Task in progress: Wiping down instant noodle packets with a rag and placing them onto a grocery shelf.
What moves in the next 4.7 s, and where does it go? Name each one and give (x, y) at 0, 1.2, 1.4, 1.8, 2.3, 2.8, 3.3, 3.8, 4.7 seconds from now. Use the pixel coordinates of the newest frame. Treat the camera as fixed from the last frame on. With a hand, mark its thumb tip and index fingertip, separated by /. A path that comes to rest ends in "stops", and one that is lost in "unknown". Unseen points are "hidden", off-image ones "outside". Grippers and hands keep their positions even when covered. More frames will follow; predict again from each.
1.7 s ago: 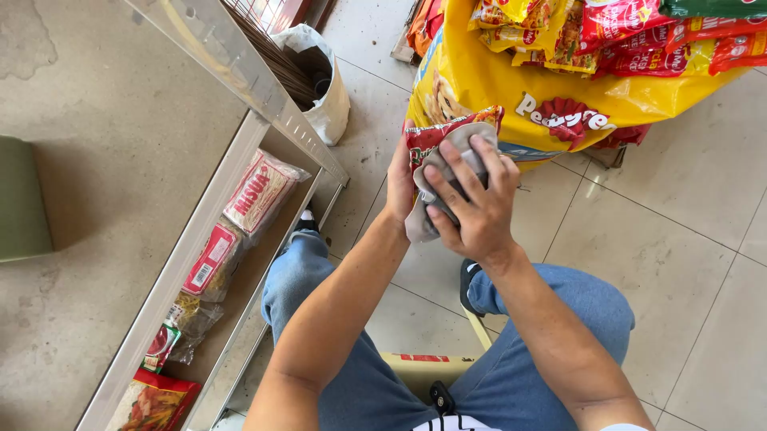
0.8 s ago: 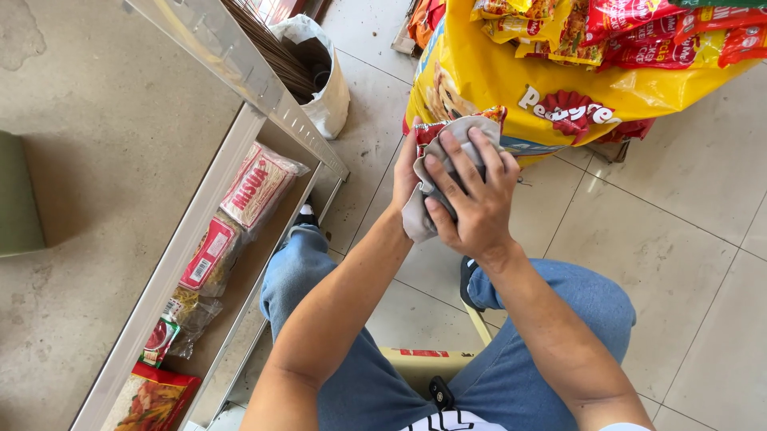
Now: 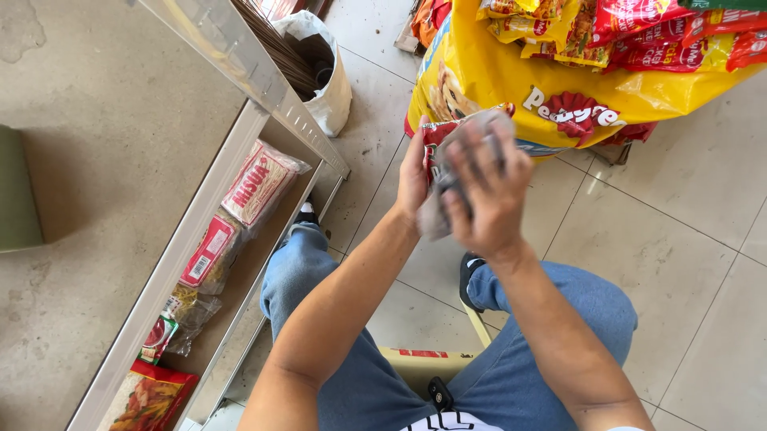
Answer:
gray cleaning rag: (464, 171) (478, 159) (452, 175) (468, 166) (482, 158) (469, 169) (449, 178) (459, 170) (476, 163)
left hand: (416, 113)/(470, 119) (407, 111)/(461, 125) (413, 113)/(466, 129) (409, 109)/(464, 122) (411, 117)/(464, 128) (409, 115)/(458, 125) (412, 118)/(463, 129) (414, 124)/(456, 128) (407, 116)/(456, 128)
right hand: (445, 191)/(445, 142) (462, 166)/(463, 118) (432, 194)/(428, 149) (448, 176)/(442, 132) (463, 161)/(466, 118) (444, 189)/(441, 143) (425, 197)/(419, 157) (441, 185)/(436, 138) (464, 164)/(463, 114)

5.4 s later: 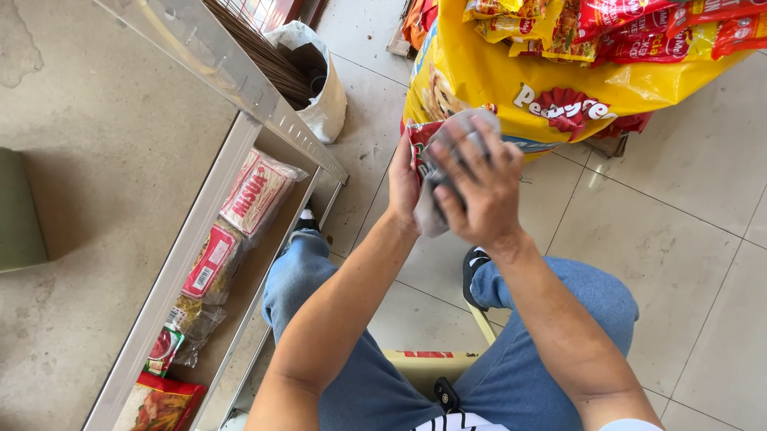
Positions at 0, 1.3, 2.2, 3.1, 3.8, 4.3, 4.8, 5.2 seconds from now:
gray cleaning rag: (455, 171) (477, 158) (480, 152) (476, 157) (447, 181) (444, 181) stops
left hand: (405, 116)/(452, 123) (407, 121)/(460, 129) (407, 121)/(460, 130) (402, 118)/(458, 125) (403, 120)/(452, 125) (404, 125)/(451, 129) (401, 129)/(444, 128) (416, 148)/(445, 134)
right hand: (435, 188)/(428, 142) (472, 147)/(471, 106) (477, 142)/(476, 100) (461, 159)/(470, 121) (421, 205)/(415, 165) (414, 205)/(409, 170) stops

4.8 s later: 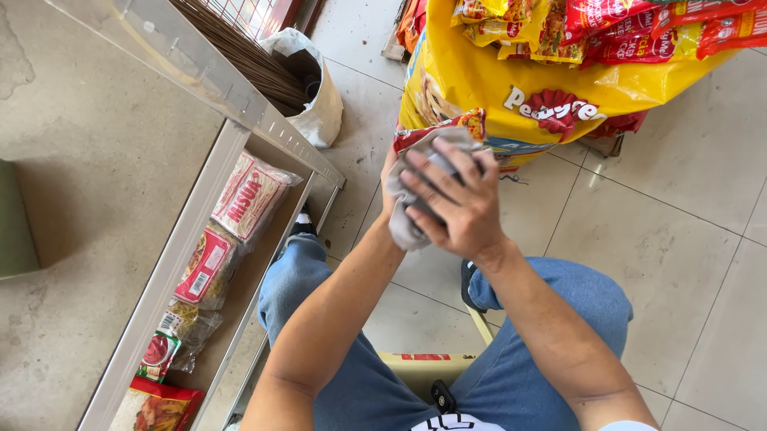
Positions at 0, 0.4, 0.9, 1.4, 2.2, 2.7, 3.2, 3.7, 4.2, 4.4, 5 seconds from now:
gray cleaning rag: (433, 186) (430, 187) (441, 180) (447, 173) (431, 185) (435, 181) (450, 170) (454, 170) (457, 170) (448, 178) (438, 181)
left hand: (394, 134)/(437, 132) (409, 152)/(439, 138) (402, 125)/(440, 134) (387, 117)/(441, 120) (381, 121)/(449, 124) (385, 124)/(451, 130) (379, 122)/(444, 126) (388, 118)/(455, 123) (384, 118)/(455, 129) (384, 124)/(452, 132) (389, 122)/(446, 126)
right hand: (405, 206)/(399, 173) (402, 210)/(396, 175) (416, 191)/(413, 152) (434, 171)/(430, 130) (407, 206)/(396, 165) (413, 199)/(403, 159) (433, 175)/(427, 131) (439, 179)/(433, 134) (445, 174)/(460, 120) (424, 192)/(447, 159) (411, 206)/(413, 170)

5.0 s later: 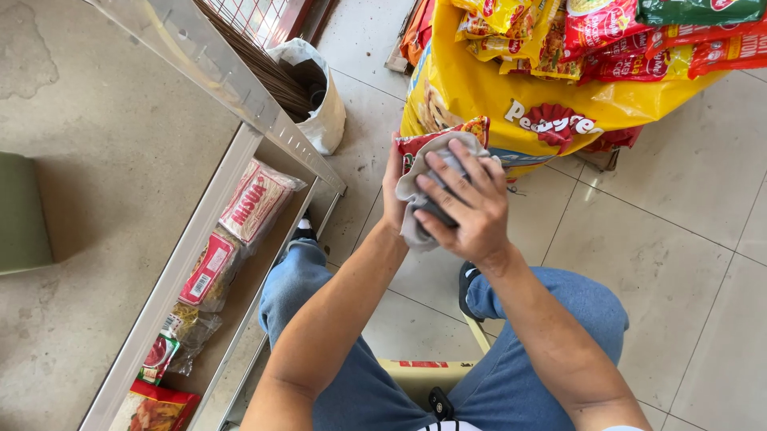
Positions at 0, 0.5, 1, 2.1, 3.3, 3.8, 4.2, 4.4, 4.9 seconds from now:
gray cleaning rag: (439, 189) (455, 179) (459, 174) (453, 182) (449, 185) (442, 189) (446, 190) (471, 172) (465, 178)
left hand: (391, 131)/(447, 136) (381, 127)/(443, 131) (382, 130)/(447, 138) (388, 134)/(451, 144) (399, 130)/(459, 136) (397, 138)/(453, 140) (406, 138)/(459, 143) (403, 133)/(461, 145) (398, 133)/(456, 140)
right hand: (413, 213)/(415, 178) (432, 187)/(433, 157) (444, 173)/(444, 145) (431, 185)/(435, 152) (416, 205)/(416, 175) (417, 209)/(416, 178) (427, 206)/(429, 170) (454, 177)/(458, 141) (439, 190)/(441, 156)

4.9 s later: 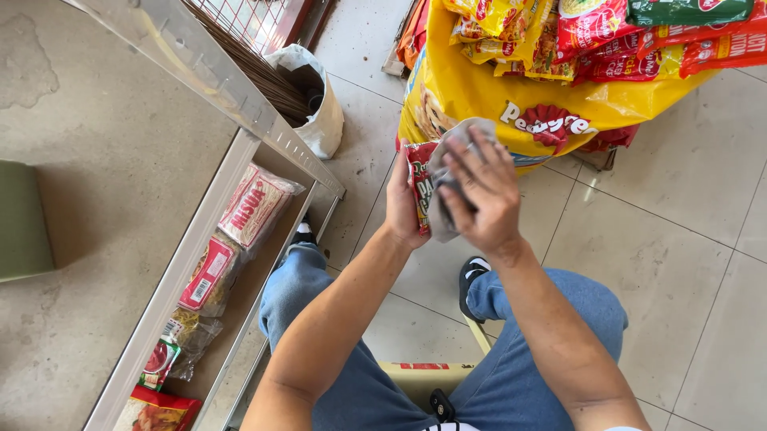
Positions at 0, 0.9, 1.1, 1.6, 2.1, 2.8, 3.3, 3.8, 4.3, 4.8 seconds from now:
gray cleaning rag: (460, 180) (454, 181) (455, 181) (449, 189) (458, 182) (454, 185) (466, 176) (461, 180) (464, 179) (503, 191)
left hand: (394, 136)/(451, 142) (392, 146)/(448, 144) (390, 143)/(444, 144) (404, 152)/(445, 150) (384, 144)/(438, 142) (378, 141)/(432, 145) (384, 137)/(440, 147) (401, 140)/(448, 151) (420, 160)/(436, 169) (456, 151)/(427, 144)
right hand: (435, 191)/(436, 158) (433, 192)/(429, 165) (433, 188)/(430, 157) (424, 198)/(425, 168) (434, 189)/(437, 157) (427, 200)/(426, 169) (443, 187)/(444, 154) (437, 195)/(437, 159) (467, 166)/(467, 134) (473, 175)/(479, 147)

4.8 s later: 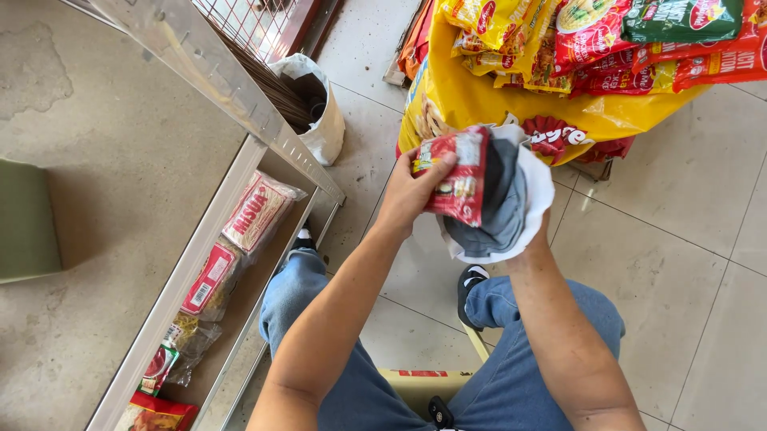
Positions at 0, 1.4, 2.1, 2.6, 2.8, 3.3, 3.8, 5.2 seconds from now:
red Quickchow pancit canton packet: (452, 176) (442, 182) (446, 195) (445, 194) (441, 192) stops
gray cleaning rag: (501, 198) (455, 194) (452, 195) (438, 199) (453, 191) stops
left hand: (455, 157)/(426, 149) (421, 158)/(440, 155) (432, 162)/(455, 171) (447, 168)/(460, 164) (419, 160)/(447, 165) (412, 156)/(447, 164) stops
right hand: (472, 181)/(478, 153) (458, 178)/(456, 151) (443, 193)/(441, 158) (420, 206)/(421, 163) (438, 186)/(441, 144) (451, 176)/(456, 134) (449, 176)/(459, 133) (448, 183)/(458, 138)

